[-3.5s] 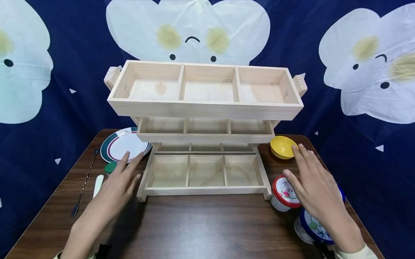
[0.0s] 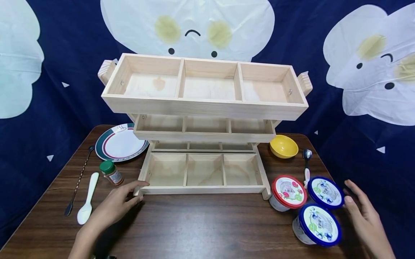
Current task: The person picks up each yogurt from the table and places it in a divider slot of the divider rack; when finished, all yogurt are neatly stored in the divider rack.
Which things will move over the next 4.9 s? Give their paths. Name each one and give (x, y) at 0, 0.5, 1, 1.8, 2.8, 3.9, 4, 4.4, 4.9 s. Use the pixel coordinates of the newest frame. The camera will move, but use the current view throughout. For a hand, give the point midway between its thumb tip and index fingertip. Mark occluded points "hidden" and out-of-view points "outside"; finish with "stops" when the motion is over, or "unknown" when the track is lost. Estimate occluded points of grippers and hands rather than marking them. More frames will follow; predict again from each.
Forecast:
blue-lidded yogurt tub: (324, 194) (324, 194) (325, 194) (325, 193) (327, 189) (330, 181) (330, 180) (328, 177) (325, 174)
right hand: (342, 189) (337, 193) (329, 195) (326, 197) (331, 194) (335, 184) (333, 183) (331, 181) (329, 177)

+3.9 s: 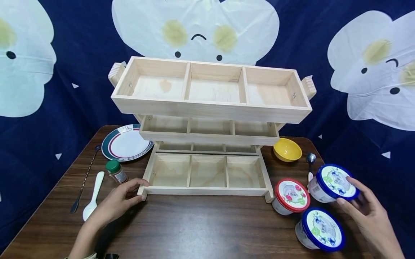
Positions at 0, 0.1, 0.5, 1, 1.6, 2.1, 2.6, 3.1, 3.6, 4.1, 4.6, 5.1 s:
blue-lidded yogurt tub: (333, 183) (333, 183) (331, 180) (328, 176) (322, 174) (311, 170) (300, 170) (288, 169) (276, 169) (263, 167) (249, 167) (238, 169)
right hand: (338, 188) (337, 187) (335, 185) (333, 180) (327, 178) (315, 174) (304, 172) (292, 170) (279, 170) (264, 169) (251, 168) (239, 171)

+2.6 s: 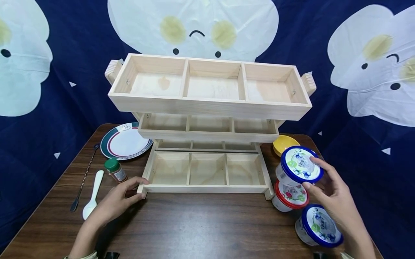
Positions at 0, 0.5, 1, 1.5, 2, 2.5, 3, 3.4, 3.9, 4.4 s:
blue-lidded yogurt tub: (300, 167) (287, 166) (276, 167) (262, 165) (249, 164) (237, 167) (234, 166) (230, 165) (222, 165) (214, 166)
right hand: (304, 169) (291, 168) (278, 168) (264, 166) (251, 166) (239, 169) (235, 168) (231, 167) (223, 166) (214, 168)

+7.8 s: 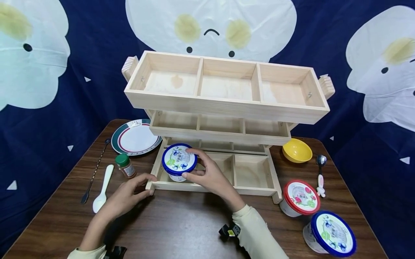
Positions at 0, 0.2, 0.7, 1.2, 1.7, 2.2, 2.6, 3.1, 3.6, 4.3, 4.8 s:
right hand: (178, 163) (179, 162) (177, 162) (174, 162) (173, 164) (172, 164) (172, 165) (176, 160) (182, 158) (193, 158) (208, 159)

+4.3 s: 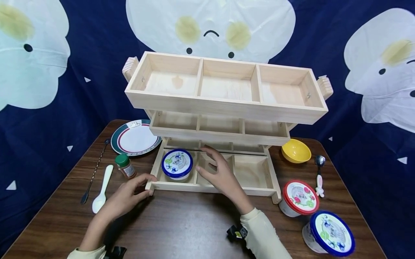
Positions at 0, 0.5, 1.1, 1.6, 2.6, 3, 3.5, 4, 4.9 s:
right hand: (193, 158) (208, 160) (225, 160) (239, 165) (264, 173) (267, 173) (276, 176) (283, 178) (298, 182)

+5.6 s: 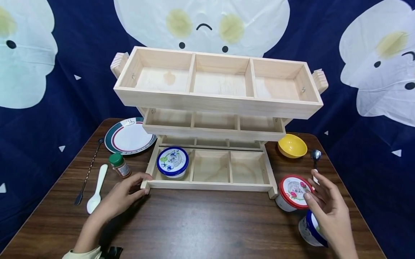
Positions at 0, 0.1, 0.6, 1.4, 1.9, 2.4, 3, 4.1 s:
right hand: (306, 184) (307, 184) (316, 188) (328, 196) (336, 203) (345, 207) (345, 214) (337, 219)

